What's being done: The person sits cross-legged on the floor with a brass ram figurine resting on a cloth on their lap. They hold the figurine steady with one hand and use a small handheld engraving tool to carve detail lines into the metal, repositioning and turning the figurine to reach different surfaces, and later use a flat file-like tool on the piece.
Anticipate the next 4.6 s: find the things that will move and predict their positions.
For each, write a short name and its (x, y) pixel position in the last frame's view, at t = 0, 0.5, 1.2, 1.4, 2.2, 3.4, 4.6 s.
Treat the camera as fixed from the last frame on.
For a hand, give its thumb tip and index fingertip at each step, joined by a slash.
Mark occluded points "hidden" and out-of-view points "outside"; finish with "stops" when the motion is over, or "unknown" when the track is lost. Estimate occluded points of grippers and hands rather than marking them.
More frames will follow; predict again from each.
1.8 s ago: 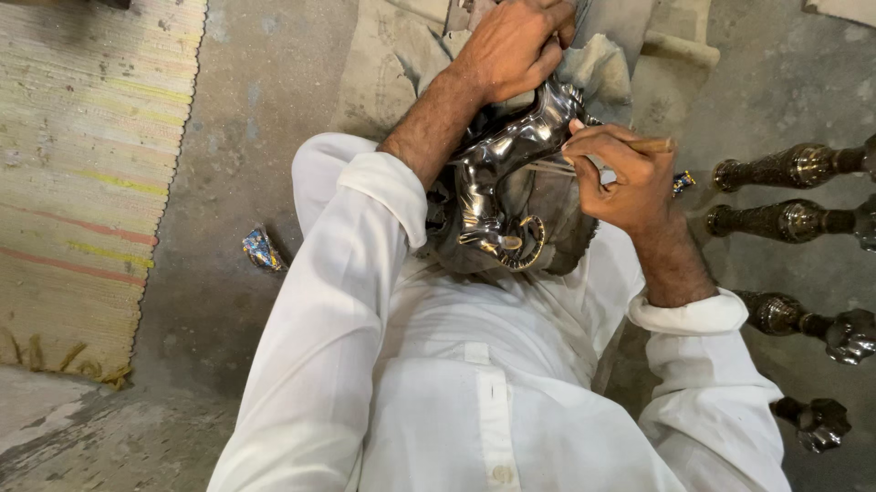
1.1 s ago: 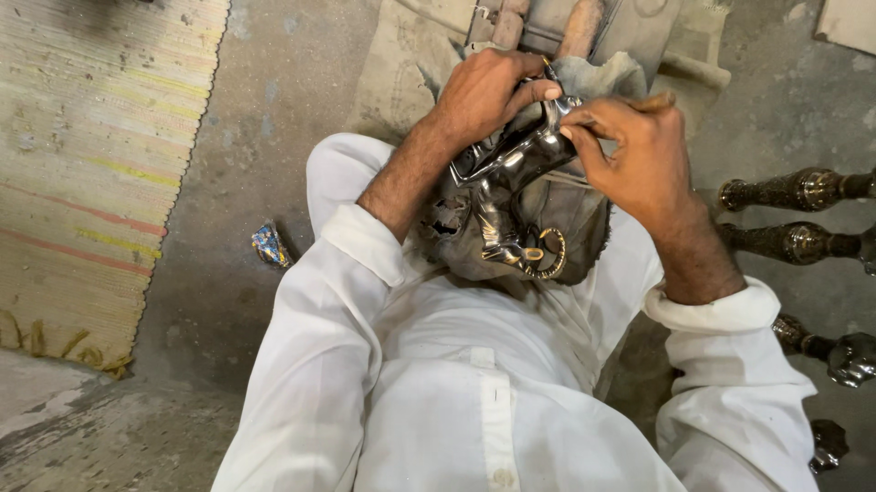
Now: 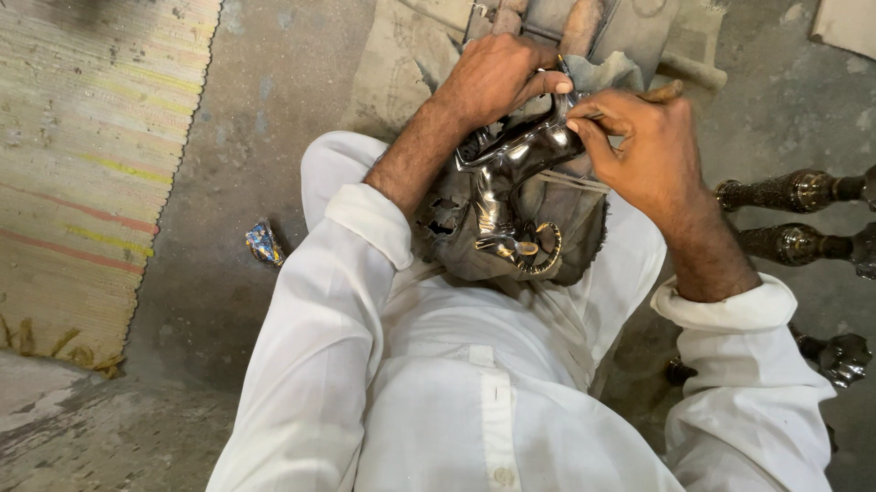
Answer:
wooden-handled engraving tool: (630, 104) (623, 94) (635, 119) (634, 133) (630, 162) (629, 124) (632, 136)
right hand: (572, 122)/(576, 110) (570, 116)/(572, 107) (587, 135)/(583, 129) (591, 143)/(582, 136) (587, 158)/(582, 157) (578, 135)/(579, 132) (577, 141)/(578, 136)

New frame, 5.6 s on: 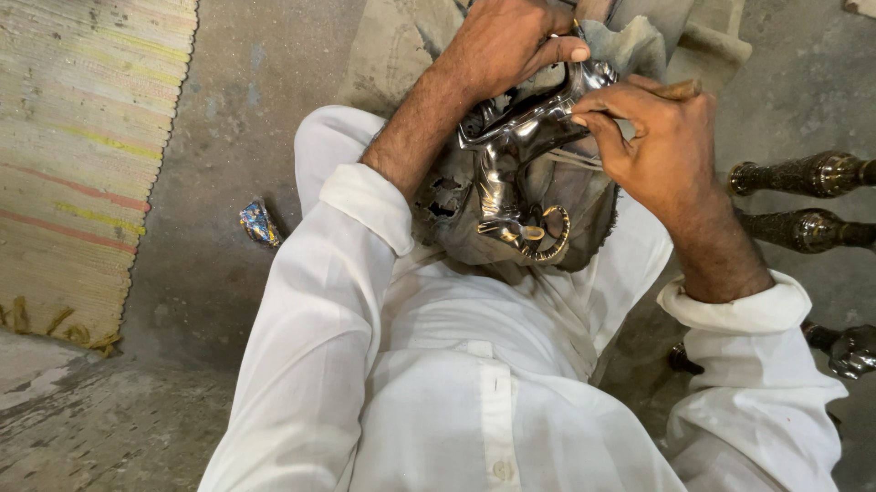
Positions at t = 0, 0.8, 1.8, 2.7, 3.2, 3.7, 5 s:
wooden-handled engraving tool: (642, 101) (646, 124) (639, 90) (640, 112) (641, 133) (635, 140) (634, 204)
left hand: (592, 52)/(563, 33) (593, 51)/(561, 40) (597, 52)/(565, 36) (598, 50)/(565, 35) (598, 52)/(565, 37) (596, 51)/(563, 38) (501, 22)/(487, 78)
right hand: (581, 114)/(584, 107) (588, 126)/(590, 125) (579, 109)/(579, 98) (583, 120)/(583, 118) (584, 121)/(581, 123) (595, 131)/(582, 142) (595, 189)/(581, 188)

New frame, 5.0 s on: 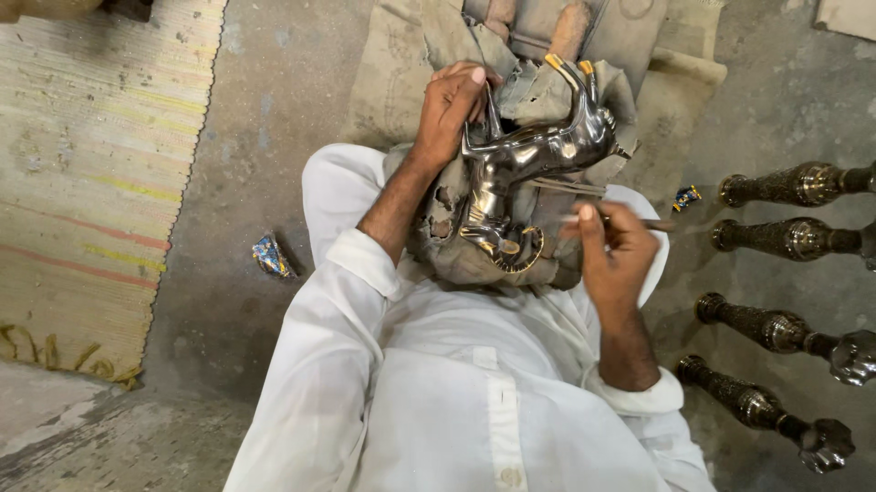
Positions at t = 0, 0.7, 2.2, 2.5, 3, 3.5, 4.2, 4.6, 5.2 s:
dark brass ram figurine: (530, 153) (530, 150) (530, 154) (531, 154) (534, 155) (524, 145) (510, 127) stops
wooden-handled engraving tool: (623, 221) (577, 159) (579, 154) (585, 165) (621, 168) (612, 225) (641, 173) (659, 165) (604, 182)
left hand: (484, 63)/(477, 111) (489, 85)/(484, 128) (492, 83)/(485, 126) (494, 83)/(487, 126) (494, 93)/(497, 101) (472, 178)/(464, 154) (564, 427)/(642, 426) outside outside
right hand: (584, 209)/(572, 208) (531, 155)/(536, 146) (537, 153)/(541, 143) (543, 167)/(544, 162) (573, 181)/(578, 173) (569, 226)/(570, 232) (593, 167)/(596, 171) (611, 158)/(617, 153) (566, 169)/(575, 159)

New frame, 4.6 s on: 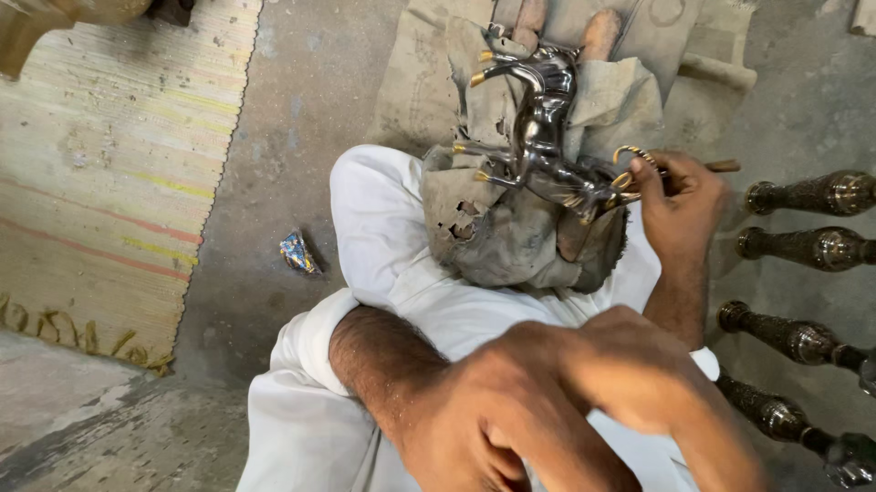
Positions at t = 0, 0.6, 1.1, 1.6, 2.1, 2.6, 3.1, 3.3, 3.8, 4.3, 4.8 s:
wooden-handled engraving tool: (684, 171) (627, 187) (624, 179) (610, 179) (608, 185) (609, 197) (608, 201) (614, 184) (610, 193) (604, 206) (620, 194)
left hand: outside outside outside/(710, 490) (518, 208)/(528, 140) (525, 209)/(531, 143) stops
right hand: (634, 163)/(641, 158) (589, 174)/(599, 164) (578, 165)/(587, 158) (565, 171)/(574, 168) (564, 174)/(574, 170) (562, 188)/(571, 184) (564, 192)/(568, 183) (569, 170)/(578, 169) (564, 184)/(572, 177) (559, 194)/(563, 186) (575, 183)/(584, 182)

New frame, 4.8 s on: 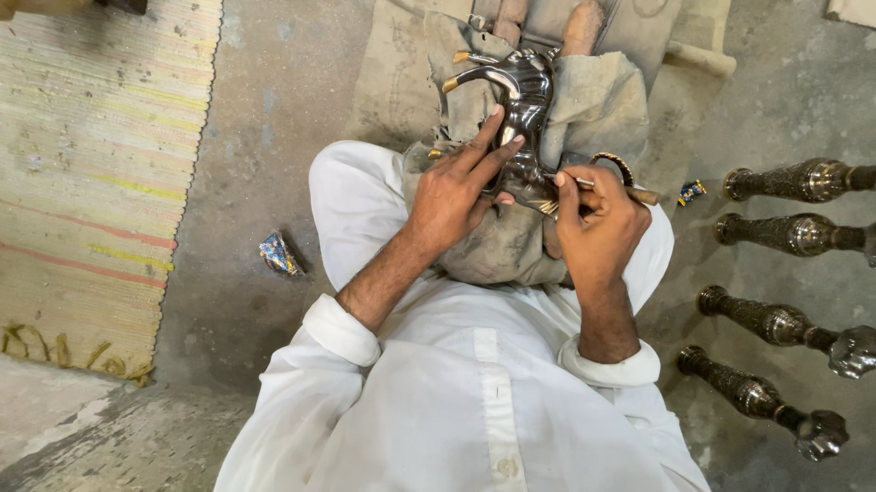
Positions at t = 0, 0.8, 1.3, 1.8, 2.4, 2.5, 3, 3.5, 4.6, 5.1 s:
dark brass ram figurine: (523, 127) (524, 128) (522, 129) (526, 147) (525, 148) (526, 149) (526, 149) (526, 148) (537, 141) (539, 142)
wooden-handled engraving tool: (606, 189) (603, 202) (664, 196) (611, 196) (582, 182) (582, 184) (586, 185) (585, 189) (584, 157) (579, 152)
left hand: (514, 204)/(519, 139) (514, 205)/(520, 142) (525, 201)/(512, 132) (492, 200)/(517, 138) (494, 202)/(520, 140) (494, 202)/(519, 140) (495, 200)/(521, 140) (496, 201)/(520, 141) (501, 134)/(530, 115) (505, 132)/(533, 116)
right hand: (561, 178)/(570, 176) (557, 192)/(565, 186) (615, 173)/(624, 173) (566, 198)/(570, 187) (537, 193)/(537, 185) (539, 196)/(536, 188) (543, 203)/(538, 197) (546, 210)/(541, 202) (534, 163)/(540, 153) (531, 157)/(538, 150)

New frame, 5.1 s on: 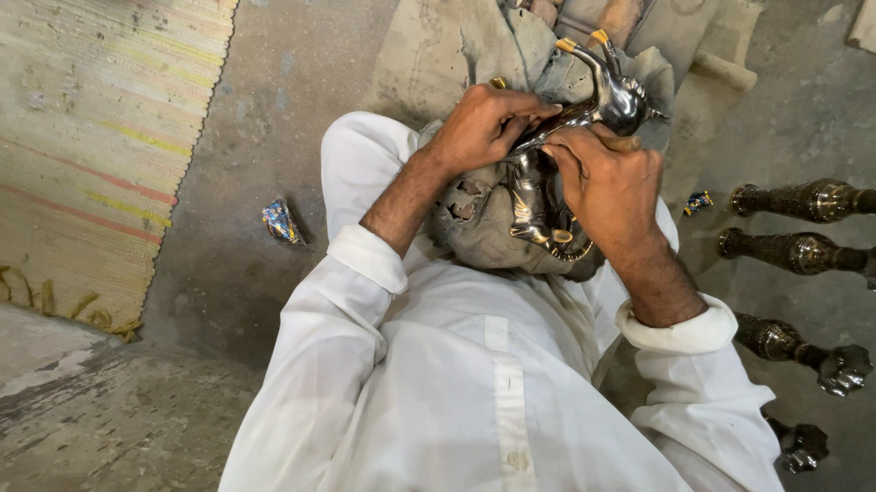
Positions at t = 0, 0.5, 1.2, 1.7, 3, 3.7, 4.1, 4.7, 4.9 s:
dark brass ram figurine: (556, 134) (557, 137) (558, 138) (554, 145) (534, 126) stops
wooden-handled engraving tool: (597, 145) (601, 155) (604, 162) (648, 207) (598, 178) (600, 193) (597, 201) (599, 195) (601, 186)
left hand: (522, 121)/(553, 107) (523, 123)/(557, 107) (522, 121)/(556, 108) (515, 118)/(543, 110) (508, 198)/(510, 130) (510, 196)/(514, 129) stops
right hand: (548, 145)/(556, 139) (556, 157)/(558, 149) (557, 166)/(559, 159) (618, 211)/(647, 191) (557, 165)/(565, 161) (556, 180)/(564, 173) (554, 183)/(560, 177) (556, 180)/(564, 174) (559, 170)/(568, 165)

